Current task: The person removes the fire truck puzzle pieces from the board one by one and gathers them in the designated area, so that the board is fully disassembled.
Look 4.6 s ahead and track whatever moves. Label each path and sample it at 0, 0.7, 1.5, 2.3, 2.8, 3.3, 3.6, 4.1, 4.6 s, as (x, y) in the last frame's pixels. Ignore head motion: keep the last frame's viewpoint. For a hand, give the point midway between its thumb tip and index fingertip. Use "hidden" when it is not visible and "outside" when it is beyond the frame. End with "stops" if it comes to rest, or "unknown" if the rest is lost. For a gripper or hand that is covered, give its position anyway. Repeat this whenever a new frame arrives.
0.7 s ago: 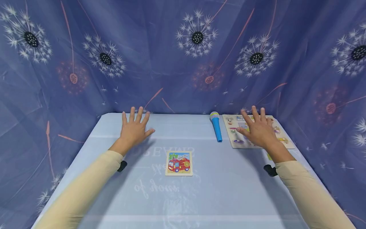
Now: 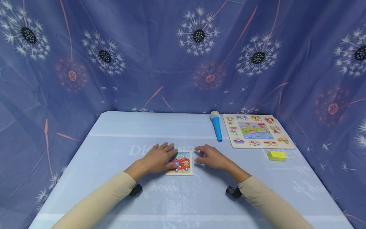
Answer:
light blue ladder corner puzzle piece: (186, 156) (186, 156) (185, 156) (186, 155) (186, 155) (214, 154) (234, 154) stops
left hand: (177, 160) (180, 166) (180, 166) unknown
right hand: (195, 156) (187, 160) (187, 160) (185, 156) (188, 156) (216, 156) (236, 156) (239, 158) (222, 151)

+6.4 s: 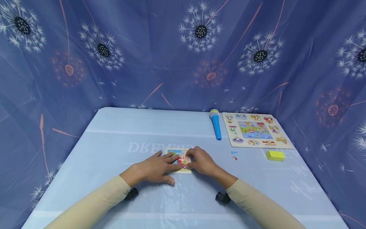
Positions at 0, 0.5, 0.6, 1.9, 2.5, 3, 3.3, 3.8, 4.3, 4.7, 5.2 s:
red puzzle piece with yellow hose reel: (185, 162) (184, 161) (184, 161) (238, 165) stops
red and yellow corner puzzle piece with wheel: (186, 168) (186, 168) (186, 168) (186, 168) (186, 168) (186, 168) (186, 168) (186, 168) (185, 167) (187, 165) (209, 169)
right hand: (186, 165) (186, 163) (186, 162) (240, 169) (241, 166) (223, 156) (194, 162) (184, 169) (184, 170) (187, 169) (210, 171)

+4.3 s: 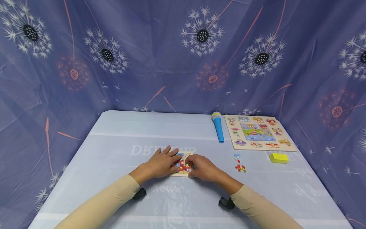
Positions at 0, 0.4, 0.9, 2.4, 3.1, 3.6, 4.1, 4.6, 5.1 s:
red and yellow corner puzzle piece with wheel: (188, 169) (189, 168) (211, 171) (246, 180) stops
left hand: (181, 164) (181, 164) (181, 164) (181, 164) (176, 172) stops
right hand: (187, 173) (189, 172) (213, 174) (238, 169) (185, 158) (180, 157) stops

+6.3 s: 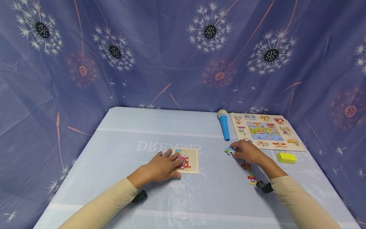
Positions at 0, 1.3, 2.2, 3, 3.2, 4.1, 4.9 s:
red center puzzle piece with blue window: (186, 161) (186, 161) (186, 161) (184, 160) (184, 158) (184, 158) (231, 161)
right hand: (232, 153) (208, 152) (185, 162) (184, 162) (184, 161) (185, 159) (232, 162)

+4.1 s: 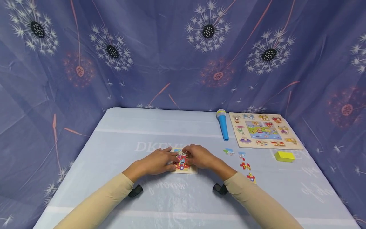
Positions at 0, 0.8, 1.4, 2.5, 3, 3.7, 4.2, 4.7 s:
red center puzzle piece with blue window: (184, 158) (231, 160) stops
red edge puzzle piece with wheel: (183, 167) (183, 167) (183, 167) (183, 167) (183, 168) (183, 167) (215, 169) (235, 173)
left hand: (177, 167) (178, 165) (179, 159) (179, 161) unknown
right hand: (185, 160) (231, 161) (230, 162) (185, 171) (186, 172) (186, 170) (217, 172) (237, 176)

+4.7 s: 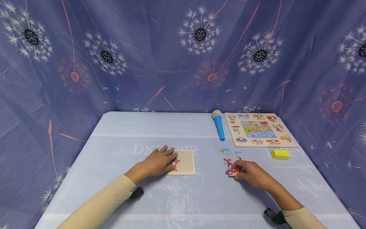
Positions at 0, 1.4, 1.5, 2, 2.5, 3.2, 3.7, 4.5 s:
green and blue corner puzzle piece: (174, 155) (174, 155) (174, 155) (174, 155) (174, 155) (174, 155) (187, 152) (215, 150)
right hand: (234, 175) (222, 165) (216, 163) (183, 157) (177, 160) (176, 160) (190, 155) (218, 153)

